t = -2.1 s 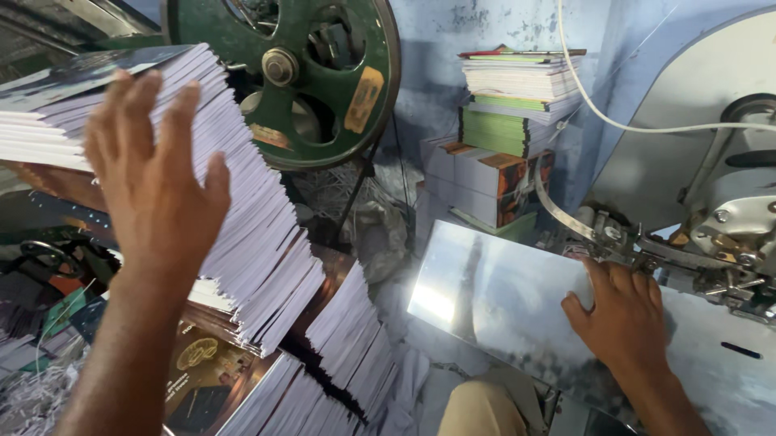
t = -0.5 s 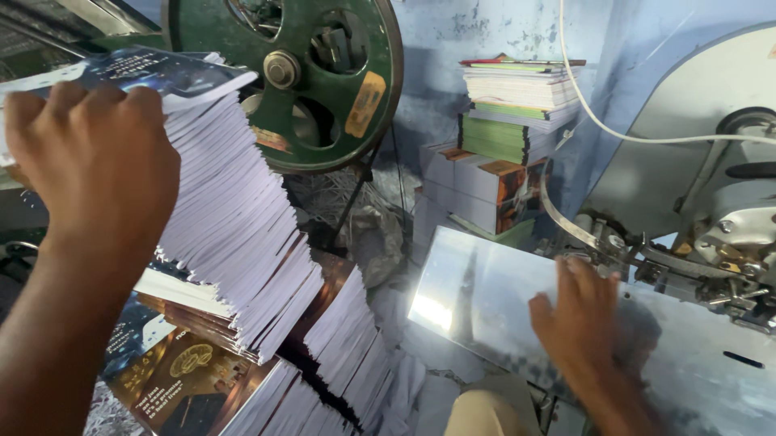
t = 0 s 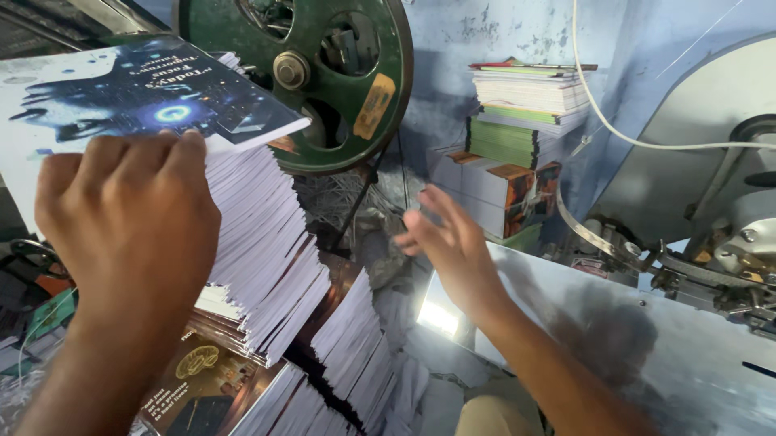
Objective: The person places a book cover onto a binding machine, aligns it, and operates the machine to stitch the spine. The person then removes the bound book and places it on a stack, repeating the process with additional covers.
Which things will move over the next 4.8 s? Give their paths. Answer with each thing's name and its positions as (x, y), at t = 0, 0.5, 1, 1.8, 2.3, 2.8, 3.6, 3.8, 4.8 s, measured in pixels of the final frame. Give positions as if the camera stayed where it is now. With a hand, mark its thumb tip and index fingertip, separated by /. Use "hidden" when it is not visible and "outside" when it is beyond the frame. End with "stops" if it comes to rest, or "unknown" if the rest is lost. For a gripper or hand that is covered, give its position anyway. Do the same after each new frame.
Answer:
notebook with blue and white digital face cover: (127, 103) (121, 128) (155, 141) (325, 176) (379, 206) (464, 235) (550, 273) (567, 279) (656, 338)
left hand: (161, 160)/(177, 159) (180, 181)/(186, 190) (229, 266)/(230, 237) (281, 184)/(276, 160) (336, 212)/(333, 185) (429, 221)/(435, 200) (526, 244)/(544, 227) (551, 251)/(568, 237) (656, 298)/(689, 255)
right hand: (416, 217)/(430, 188) (325, 130)/(285, 154) (300, 187)/(288, 175) (429, 250)/(420, 224) (452, 290)/(442, 262) (539, 281)/(532, 271) (640, 337)/(627, 330) (672, 339)/(647, 323) (717, 408)/(695, 395)

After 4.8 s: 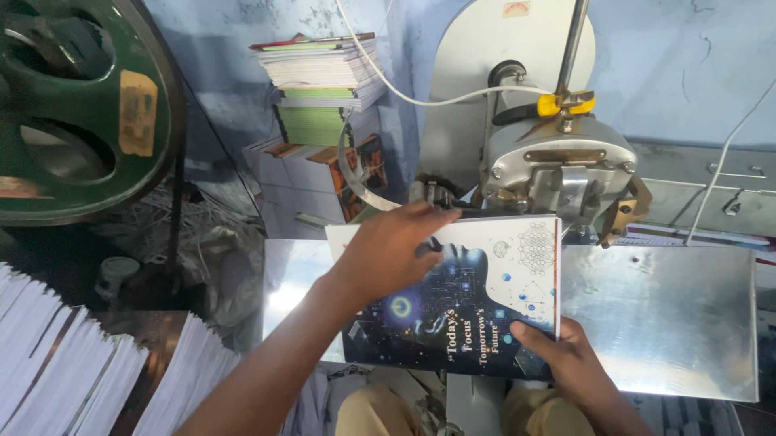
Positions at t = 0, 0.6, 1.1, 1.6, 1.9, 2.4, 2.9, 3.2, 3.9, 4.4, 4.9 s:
notebook with blue and white digital face cover: (449, 296) (462, 298) (467, 295) (466, 295) (465, 294) (464, 296) (464, 295) (464, 297) (463, 296) (454, 310) (428, 324)
left hand: (438, 260)/(453, 213) (448, 265)/(462, 221) (456, 258)/(470, 225) (453, 260)/(464, 228) (450, 259)/(468, 219) (451, 259)/(466, 228) (448, 255)/(469, 237) (447, 263)/(464, 242) (364, 270)/(369, 272) (335, 334)/(353, 314) (330, 367)/(330, 342)
right hand: (517, 329)/(506, 322) (527, 331)/(516, 328) (531, 328)/(520, 326) (529, 329)/(519, 327) (527, 329)/(517, 326) (527, 330)/(519, 327) (529, 328)/(519, 325) (530, 329)/(519, 324) (536, 327)/(523, 323) (536, 331)/(522, 330) (524, 339)/(505, 337)

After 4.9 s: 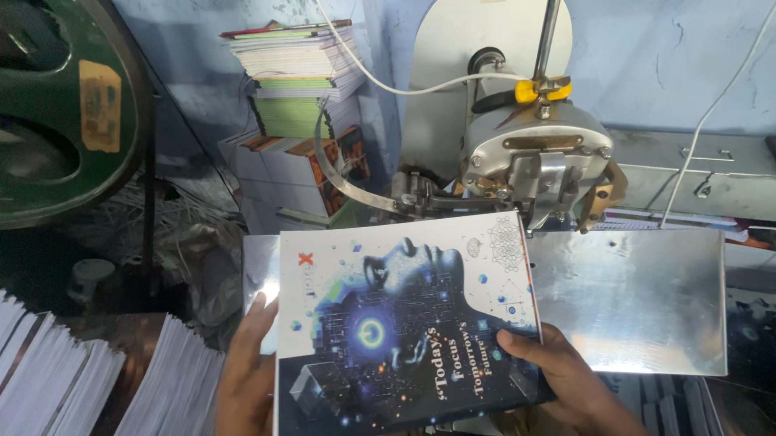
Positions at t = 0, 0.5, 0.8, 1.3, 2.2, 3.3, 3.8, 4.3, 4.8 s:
notebook with blue and white digital face cover: (406, 322) (384, 338) (379, 345) (381, 337) (306, 337) (236, 327) (233, 304) (297, 286) (326, 294)
left hand: (304, 370)/(304, 344) (254, 374)/(249, 356) (253, 392)/(252, 366) (275, 416)/(285, 389) (180, 342)/(187, 322) (143, 346)/(137, 327) (152, 302)/(156, 296) (231, 253)/(236, 244) (275, 255)/(264, 239)
right hand: (503, 334)/(485, 332) (488, 338)/(478, 327) (485, 331)/(464, 326) (477, 307)/(450, 305) (495, 291)/(448, 283) (391, 322)/(371, 317) (354, 296)/(339, 287) (386, 256)/(378, 253) (399, 251)/(399, 256)

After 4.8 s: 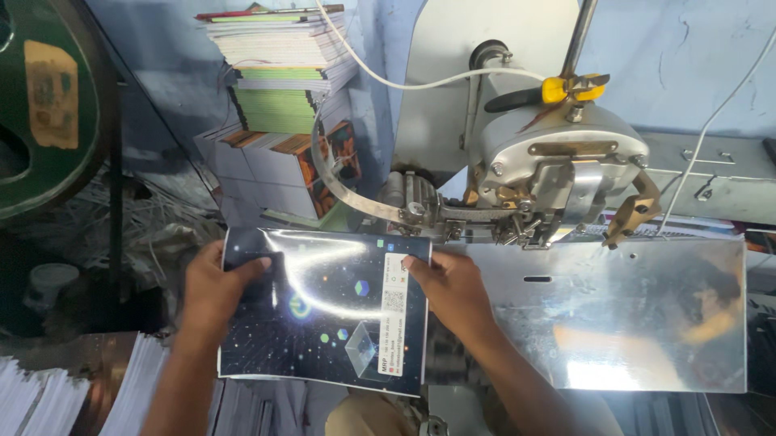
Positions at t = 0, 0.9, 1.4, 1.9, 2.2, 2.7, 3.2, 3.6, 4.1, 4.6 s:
notebook with blue and white digital face cover: (325, 309) (373, 314) (418, 315) (445, 314) (460, 316) (481, 314) (474, 312) (477, 312) (477, 312) (488, 315)
left hand: (266, 264)/(253, 246) (314, 272)/(285, 241) (351, 273)/(323, 244) (379, 272)/(350, 240) (393, 274)/(363, 244) (412, 274)/(382, 242) (407, 276)/(375, 244) (412, 274)/(379, 241) (412, 275)/(380, 242) (419, 282)/(391, 247)
right hand: (407, 262)/(406, 265) (455, 263)/(480, 285) (499, 261)/(521, 291) (527, 260)/(545, 290) (541, 264)/(558, 292) (566, 267)/(597, 227) (560, 271)/(566, 232) (562, 273)/(571, 236) (564, 272)/(573, 235) (574, 273)/(582, 232)

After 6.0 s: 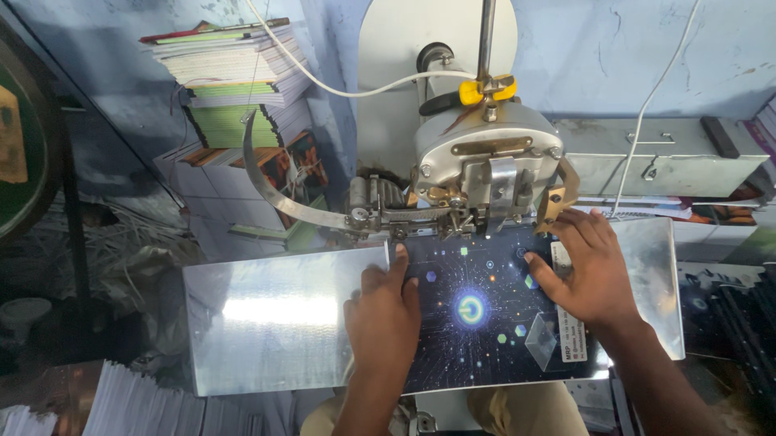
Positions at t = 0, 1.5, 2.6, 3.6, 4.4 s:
notebook with blue and white digital face cover: (496, 310) (510, 310) (547, 306) (564, 304) (568, 305)
left hand: (412, 282)/(399, 250) (425, 288)/(415, 258) (463, 286)/(450, 255) (480, 286)/(465, 254) (484, 291)/(469, 253)
right hand: (529, 261)/(547, 229) (544, 260)/(562, 224) (510, 262)/(518, 225) (527, 259)/(539, 223) (531, 261)/(540, 224)

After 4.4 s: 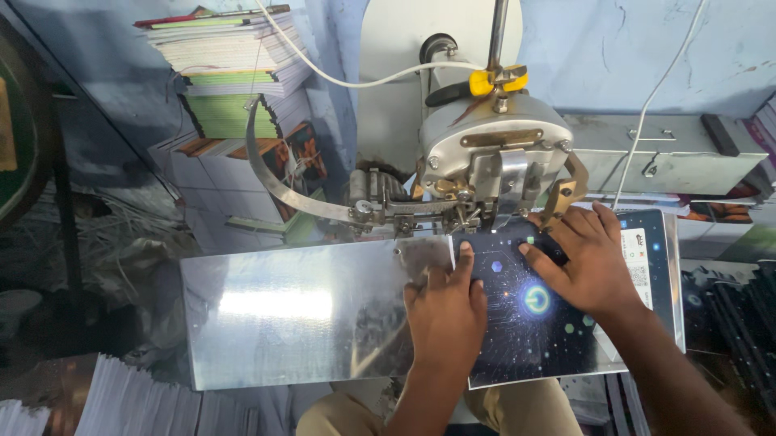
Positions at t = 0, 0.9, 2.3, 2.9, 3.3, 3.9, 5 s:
notebook with blue and white digital face cover: (564, 299) (571, 297) (621, 285) (655, 274) (702, 248) outside (664, 221)
left hand: (479, 285)/(464, 246) (483, 295)/(468, 247) (499, 326)/(485, 261) (501, 323)/(482, 256) (505, 324)/(483, 256) (512, 327)/(487, 257) (557, 297)/(553, 280)
right hand: (526, 254)/(536, 218) (588, 264)/(575, 209) (659, 238)/(648, 219) (722, 234)/(722, 211) outside outside (645, 288)/(647, 255)

